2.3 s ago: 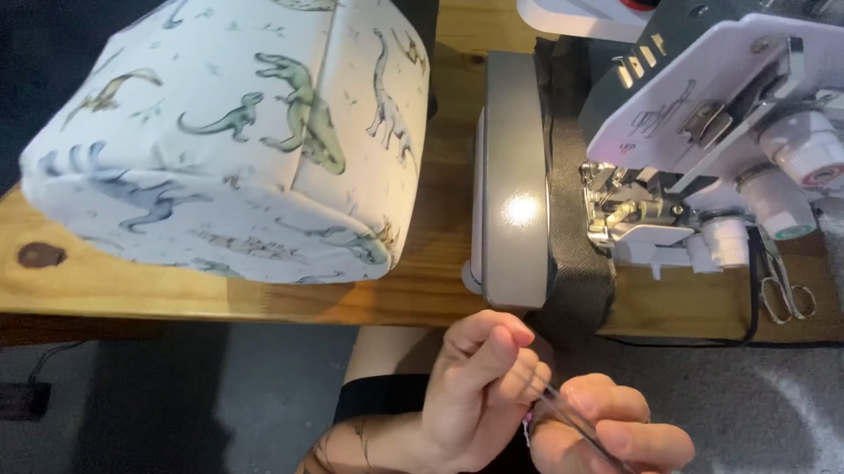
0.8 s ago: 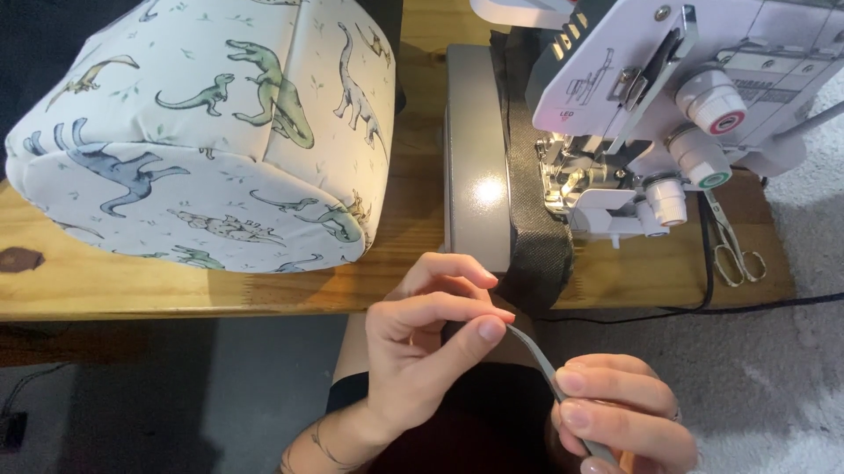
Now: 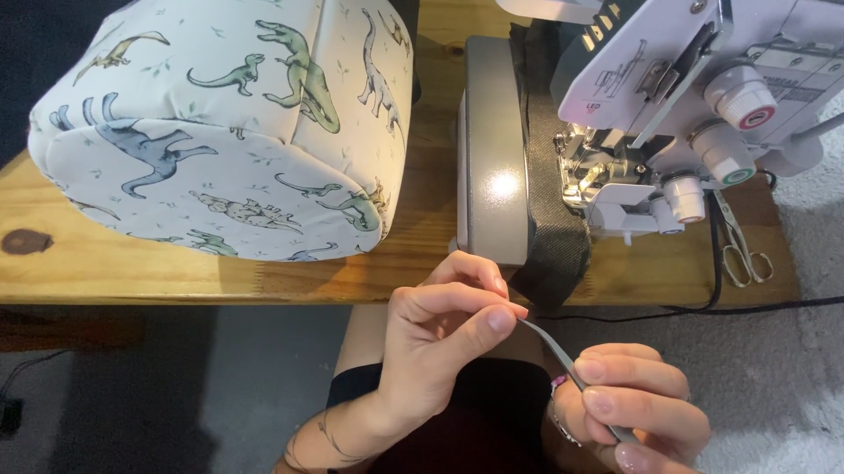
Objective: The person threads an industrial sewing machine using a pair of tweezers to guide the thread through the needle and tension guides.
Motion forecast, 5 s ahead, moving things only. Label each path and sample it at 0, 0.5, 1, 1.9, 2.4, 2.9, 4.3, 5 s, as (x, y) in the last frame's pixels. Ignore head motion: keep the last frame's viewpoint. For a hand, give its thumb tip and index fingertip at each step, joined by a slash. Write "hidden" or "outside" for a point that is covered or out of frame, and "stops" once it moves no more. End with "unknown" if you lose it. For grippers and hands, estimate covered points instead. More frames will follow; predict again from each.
curved metal tweezers: (580, 377) (601, 371) (581, 371) (612, 369) (765, 383) (724, 372) (658, 386) (698, 366)
thin black thread: (517, 317) (524, 307) (514, 308) (537, 314) (524, 266) hidden (579, 296) (581, 301)
left hand: (507, 317)/(511, 317) (509, 313)/(523, 298) (504, 310)/(518, 301) (513, 319)/(526, 303) (516, 330)/(520, 309) (460, 321)/(461, 323) (567, 288)/(560, 292) (588, 339)/(583, 294)
right hand: (596, 397)/(631, 442) (637, 377)/(662, 427) (607, 387)/(637, 427) (633, 373)/(675, 424) (817, 424)/(770, 429) (781, 404)/(777, 419) (588, 359)/(633, 280) (608, 297)/(604, 307)

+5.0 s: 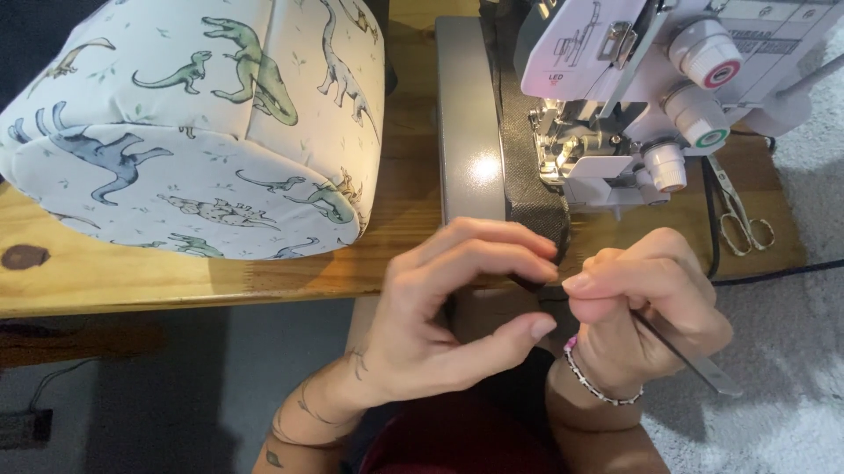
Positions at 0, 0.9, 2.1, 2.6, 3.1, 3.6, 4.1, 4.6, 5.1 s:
curved metal tweezers: (670, 342) (721, 345) (641, 346) (674, 389) (643, 358) (637, 352) (634, 346) (643, 345) (622, 334)
left hand: (550, 322)/(544, 277) (524, 290)/(524, 240) (549, 297)/(547, 267) (548, 281)/(554, 266) (531, 301)/(530, 259) (544, 309)/(537, 268) (543, 305)/(543, 272) (549, 306)/(546, 263) (538, 289)/(525, 242)
right hand: (578, 279)/(579, 289) (803, 451)/(746, 383) (651, 365)/(699, 349) (736, 446)/(728, 406) (669, 368)/(679, 379) (646, 367)/(697, 355) (674, 386)/(711, 350) (641, 381)/(754, 359) (648, 362)/(678, 354)

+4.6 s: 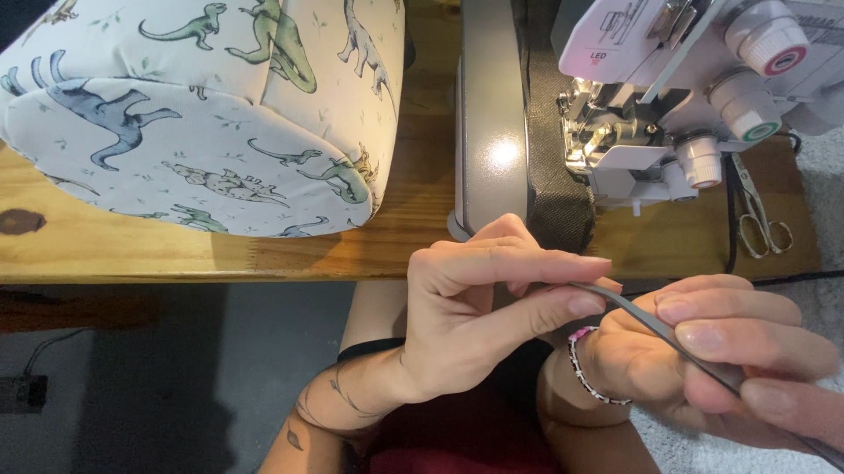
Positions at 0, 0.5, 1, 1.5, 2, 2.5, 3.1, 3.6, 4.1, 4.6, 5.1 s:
curved metal tweezers: (688, 353) (681, 343) (684, 362) (698, 361) (750, 301) (686, 249) (695, 237) (716, 260) (716, 264) (710, 248) (703, 254)
left hand: (592, 308)/(593, 261) (582, 289)/(572, 238) (556, 279)/(574, 271) (562, 279)/(586, 280) (545, 245)/(552, 220) (536, 264)/(538, 228) (543, 259)/(554, 220) (547, 261)/(558, 221) stops
right hand: (683, 391)/(820, 377) (714, 377)/(745, 369) (706, 384)/(745, 372) (706, 378)/(753, 366) (763, 290)/(774, 310) (667, 232)/(684, 249) (675, 239)/(709, 268) (727, 246)/(737, 287) (715, 243)/(738, 280) (688, 247)/(722, 276) (687, 252)/(716, 281)

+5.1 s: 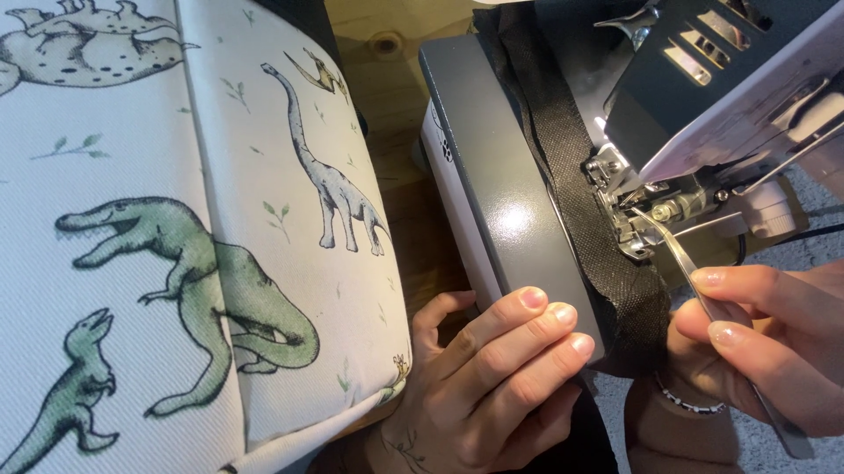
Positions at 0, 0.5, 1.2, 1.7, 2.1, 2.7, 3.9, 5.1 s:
curved metal tweezers: (720, 313) (724, 313) (721, 309) (744, 331) (774, 367) (837, 471) (703, 352) (725, 334)
thin black thread: hidden hidden hidden hidden hidden (643, 465) (532, 282) (576, 349)
left hand: (576, 371)/(581, 342) (577, 376)/(584, 346) (575, 377)/(585, 345) (584, 379)/(596, 342) (651, 407)/(586, 353) (652, 472)/outside (584, 377)/(527, 329) (613, 399)/(553, 296)
right hand: (704, 315)/(742, 341) (705, 311)/(744, 345) (704, 308)/(740, 341) (728, 331)/(768, 362) outside/(839, 371) outside (677, 359)/(714, 378) (706, 338)/(735, 360)

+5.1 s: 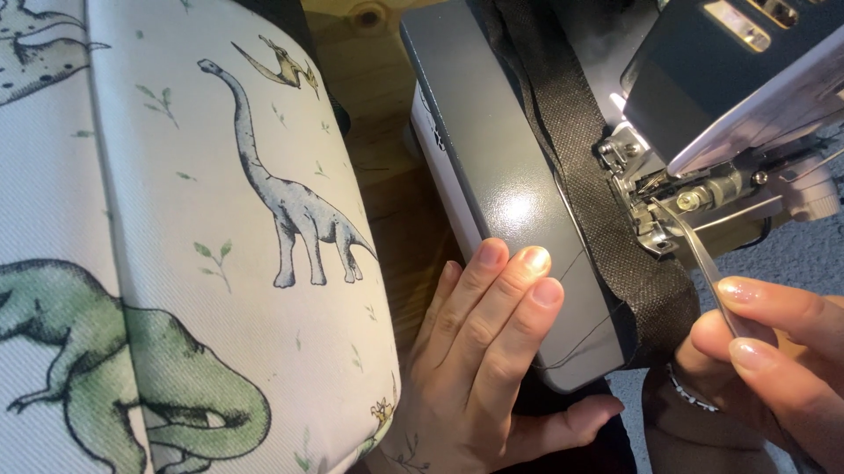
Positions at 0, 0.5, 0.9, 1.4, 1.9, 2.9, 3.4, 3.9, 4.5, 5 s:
curved metal tweezers: (744, 323) (750, 316) (756, 316) (754, 309) (754, 297) (755, 306) (772, 311) (769, 299) stops
thin black thread: (580, 340) (585, 335) (589, 334) (587, 329) (592, 325) stops
left hand: (618, 402)/(550, 293) (622, 396)/(558, 292) (623, 393)/(561, 295) (619, 388)/(562, 293) (618, 386)/(561, 294) (616, 387)/(566, 295) stops
right hand: (723, 326)/(755, 352) (710, 334)/(757, 342) (722, 310)/(765, 334) (709, 315)/(758, 333) (719, 292)/(761, 319) (718, 310)/(770, 333) (763, 302)/(795, 335) (776, 275)/(780, 319) (788, 271)/(788, 312) (790, 268)/(782, 312)

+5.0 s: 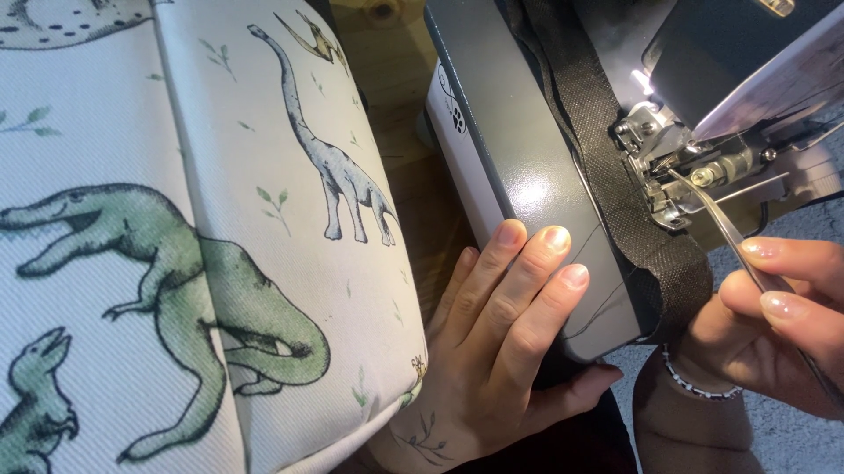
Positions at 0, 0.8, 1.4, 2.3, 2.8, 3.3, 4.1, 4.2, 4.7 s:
curved metal tweezers: (768, 282) (760, 277) (825, 342) outside outside (790, 332) (744, 380) (781, 420) outside
thin black thread: (600, 305) (602, 305) (590, 317) hidden hidden hidden (595, 404) (603, 399) (603, 346)
left hand: (617, 374)/(578, 279) (620, 373)/(579, 276) (653, 430)/(569, 281) outside (589, 433)/(566, 386) outside (581, 372)/(614, 335) (589, 368)/(628, 339) (624, 358)/(651, 332)
right hand: (784, 254)/(777, 297) (745, 271)/(773, 296) outside outside unknown

